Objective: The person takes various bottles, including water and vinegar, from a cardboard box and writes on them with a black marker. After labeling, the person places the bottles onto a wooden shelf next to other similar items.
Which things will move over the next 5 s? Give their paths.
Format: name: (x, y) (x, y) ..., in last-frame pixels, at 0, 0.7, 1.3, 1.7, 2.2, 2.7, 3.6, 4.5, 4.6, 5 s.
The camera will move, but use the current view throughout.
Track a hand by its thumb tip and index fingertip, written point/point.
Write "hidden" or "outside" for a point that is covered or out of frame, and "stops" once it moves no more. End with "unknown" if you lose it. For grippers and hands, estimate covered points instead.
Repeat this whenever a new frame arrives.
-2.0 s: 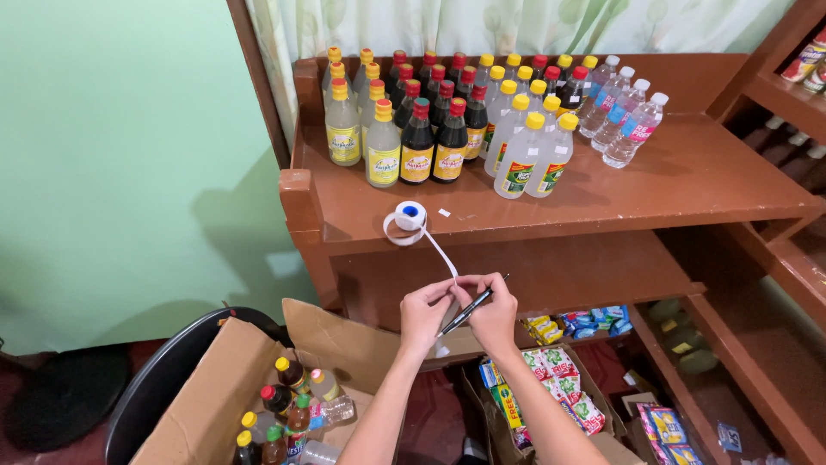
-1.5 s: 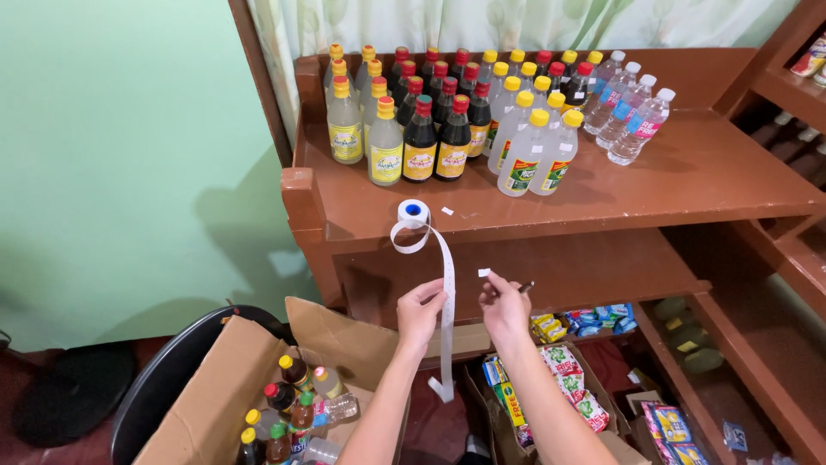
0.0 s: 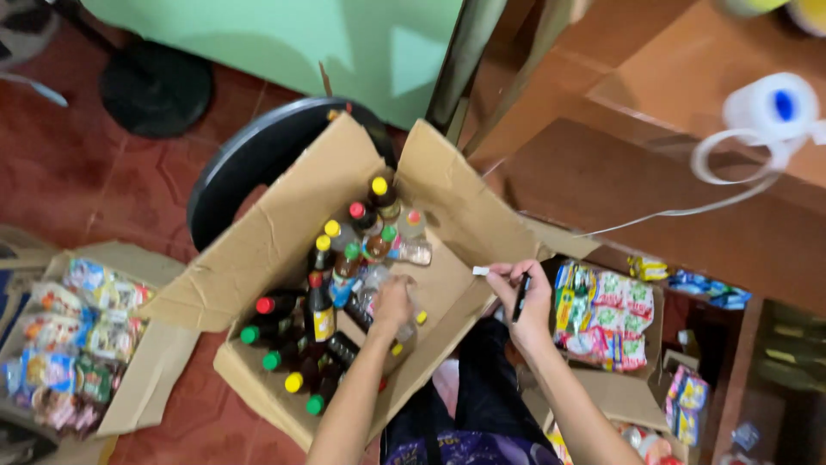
black marker: (520, 296) (504, 303) (611, 337) (813, 455) outside outside outside hidden outside hidden
pink-label water bottle: (385, 297) (397, 297) (511, 340) outside hidden hidden outside hidden hidden hidden
small white price sticker: (480, 271) (461, 282) (540, 284) (723, 349) (815, 414) (824, 416) (751, 401) outside outside outside
left hand: (408, 301)/(412, 282) (415, 304)/(382, 290) (472, 280)/(493, 247) (688, 377)/(649, 274) (820, 439)/(728, 305) outside/(732, 304) (736, 382)/(767, 368) outside outside outside
right hand: (492, 275)/(512, 276) (473, 285)/(490, 281) (564, 287)/(592, 288) (753, 358)/(822, 383) outside outside outside unknown

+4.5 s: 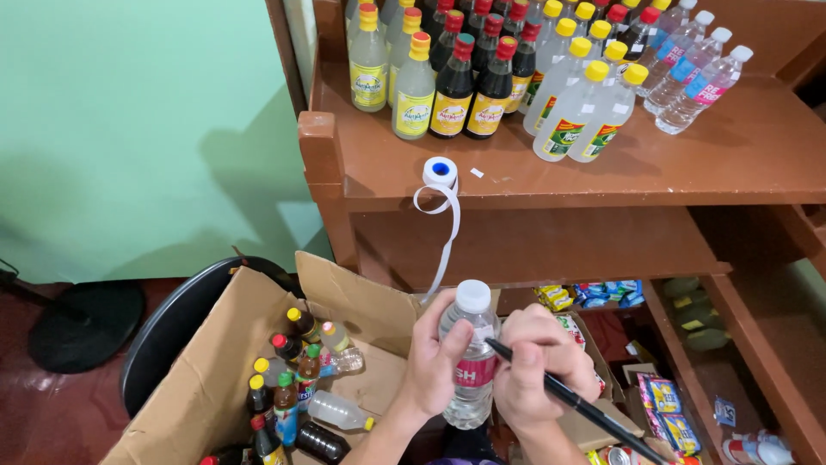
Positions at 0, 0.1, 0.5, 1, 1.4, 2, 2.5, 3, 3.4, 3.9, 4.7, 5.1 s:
black marker: (574, 400) (579, 401) (578, 403) (573, 400) (578, 398) (604, 354) (650, 306) (743, 250) (749, 188) (716, 171) (707, 172) (696, 219)
pink-label water bottle: (470, 359) (471, 360) (469, 362) (468, 360) (466, 361) (480, 349) (598, 261) (727, 190) (721, 147) (707, 129) (703, 130) (702, 121)
small white price sticker: (484, 335) (486, 338) (489, 341) (485, 339) (483, 339) (492, 329) (617, 253) (748, 188) (749, 140) (728, 120) (725, 119) (732, 109)
left hand: (468, 323)/(478, 301) (470, 325)/(479, 301) (475, 329)/(480, 304) (473, 330)/(477, 302) (471, 329)/(476, 303) (478, 317)/(491, 298) (607, 238)/(605, 224) (755, 170)/(742, 156) (706, 142)/(700, 123) (702, 152)/(699, 126) (697, 164)/(693, 131) (671, 179)/(675, 166)
right hand: (522, 348)/(528, 353) (538, 346)/(540, 358) (537, 339)/(538, 358) (531, 324)/(537, 359) (526, 319)/(539, 362) (607, 331)/(557, 315) (595, 296)/(630, 267) (690, 224)/(740, 210) (710, 166)/(741, 158) (689, 154)/(715, 146) (680, 156)/(711, 149) (693, 183)/(695, 186)

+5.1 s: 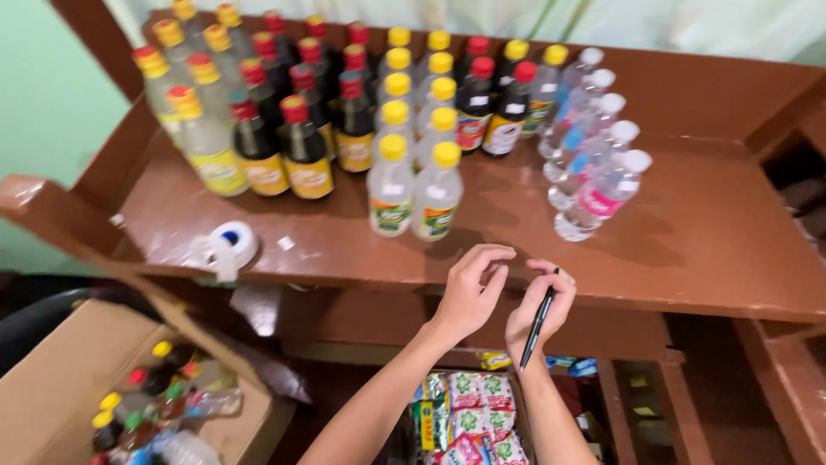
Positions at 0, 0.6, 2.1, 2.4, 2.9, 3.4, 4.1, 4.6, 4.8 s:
black marker: (538, 322) (302, 329) (164, 418) (172, 414) (238, 408) (154, 464) (235, 446) (242, 460) (242, 462)
roll of white labels with trailing strip: (232, 243) (223, 246) (98, 269) (101, 271) (182, 237) (154, 253) stops
pink-label water bottle: (210, 403) (210, 403) (210, 403) (210, 403) (210, 403) (210, 403) (210, 403) (210, 403) (216, 421)
small white price sticker: hidden hidden hidden hidden (224, 354) (136, 406) (202, 418) (212, 436) (211, 441)
left hand: (502, 270)/(507, 255) (221, 334)/(224, 325) (184, 367)/(191, 351) (187, 372)/(190, 356) (238, 365)/(234, 331) (148, 381)/(183, 384) (173, 420)/(187, 417) (238, 443)/(233, 424) (255, 424)/(241, 410)
right hand: (539, 276)/(544, 278) (275, 310)/(286, 295) (159, 375)/(160, 379) (166, 371)/(169, 374) (234, 359)/(243, 370) (147, 410)/(150, 411) (211, 424)/(223, 415) (223, 442)/(232, 429) (224, 444)/(234, 432)

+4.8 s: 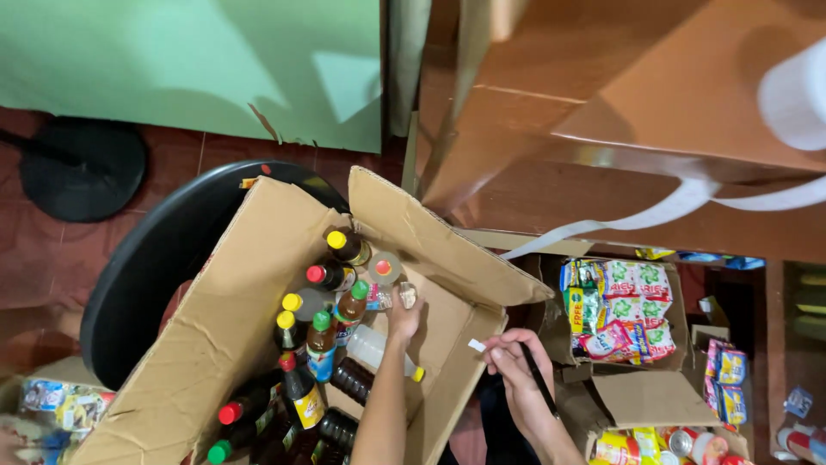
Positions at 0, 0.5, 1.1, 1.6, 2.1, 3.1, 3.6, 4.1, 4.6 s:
black marker: (538, 377) (528, 372) (552, 365) outside outside outside outside hidden outside
pink-label water bottle: (388, 296) (413, 309) outside outside hidden hidden hidden hidden hidden
small white price sticker: (476, 345) (468, 342) (576, 268) (786, 397) outside outside outside outside outside
left hand: (424, 300)/(398, 282) (441, 317)/(432, 315) (512, 422)/(461, 318) outside/(579, 364) outside/(603, 384) outside/(627, 438) outside outside outside
right hand: (498, 352)/(505, 339) (490, 347)/(496, 335) (510, 349)/(575, 309) outside outside outside/(724, 440) outside unknown

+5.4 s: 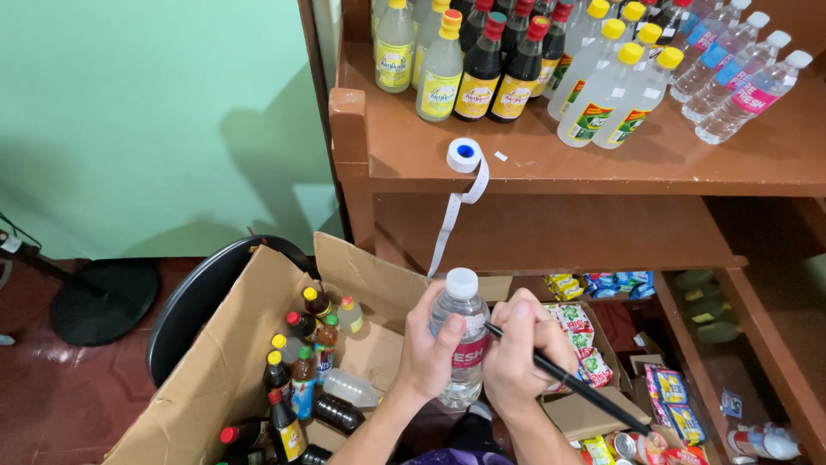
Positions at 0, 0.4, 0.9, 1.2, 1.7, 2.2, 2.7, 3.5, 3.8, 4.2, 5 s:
black marker: (568, 380) (608, 350) (673, 297) (745, 275) (781, 199) (756, 183) (747, 176) (733, 214) (582, 290) (461, 264) (486, 251)
pink-label water bottle: (461, 341) (507, 325) (650, 226) (746, 203) (785, 142) (752, 135) (751, 132) (761, 121) stops
small white price sticker: (475, 323) (518, 309) (669, 226) (766, 204) (809, 139) (772, 128) (770, 128) (794, 108) (794, 108) hidden hidden
left hand: (460, 321)/(466, 292) (500, 304)/(505, 282) (656, 223)/(627, 203) (752, 203)/(726, 176) (767, 136)/(755, 115) (713, 133)/(698, 113) (706, 143)/(703, 113) (658, 190)/(666, 177) (511, 226)/(516, 212) (438, 247)/(439, 230) (445, 279)/(429, 251)
right hand: (520, 310)/(520, 345) (591, 317)/(557, 310) (613, 275)/(654, 253) (690, 249)/(728, 232) (734, 176)/(771, 165) (718, 162)/(749, 150) (712, 163)/(740, 150) (739, 184)/(754, 192) (560, 258)/(556, 257) (451, 257)/(456, 236) (463, 243)/(481, 241)

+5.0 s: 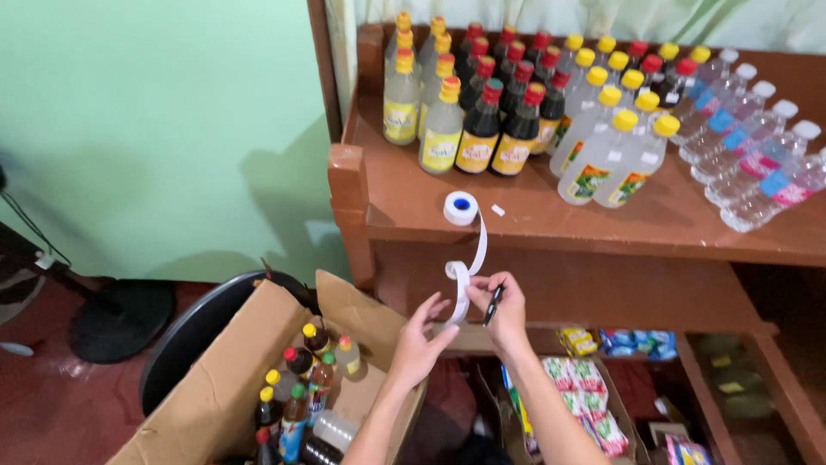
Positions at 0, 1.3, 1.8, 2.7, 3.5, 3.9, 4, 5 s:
black marker: (493, 304) (489, 350) (521, 334) (490, 385) (527, 449) outside outside outside
small white price sticker: hidden hidden (487, 305) (492, 324) (468, 417) (426, 464) outside (297, 464)
left hand: (449, 328)/(437, 299) (479, 318)/(481, 306) (480, 318)/(481, 305) (471, 322)/(490, 324) (435, 416)/(460, 407) outside outside outside/(248, 464)
right hand: (471, 293)/(488, 293) (481, 316)/(503, 324) (496, 306)/(519, 312) (490, 338)/(508, 354) (484, 414)/(509, 411) (449, 464)/(466, 460) outside/(457, 464) outside

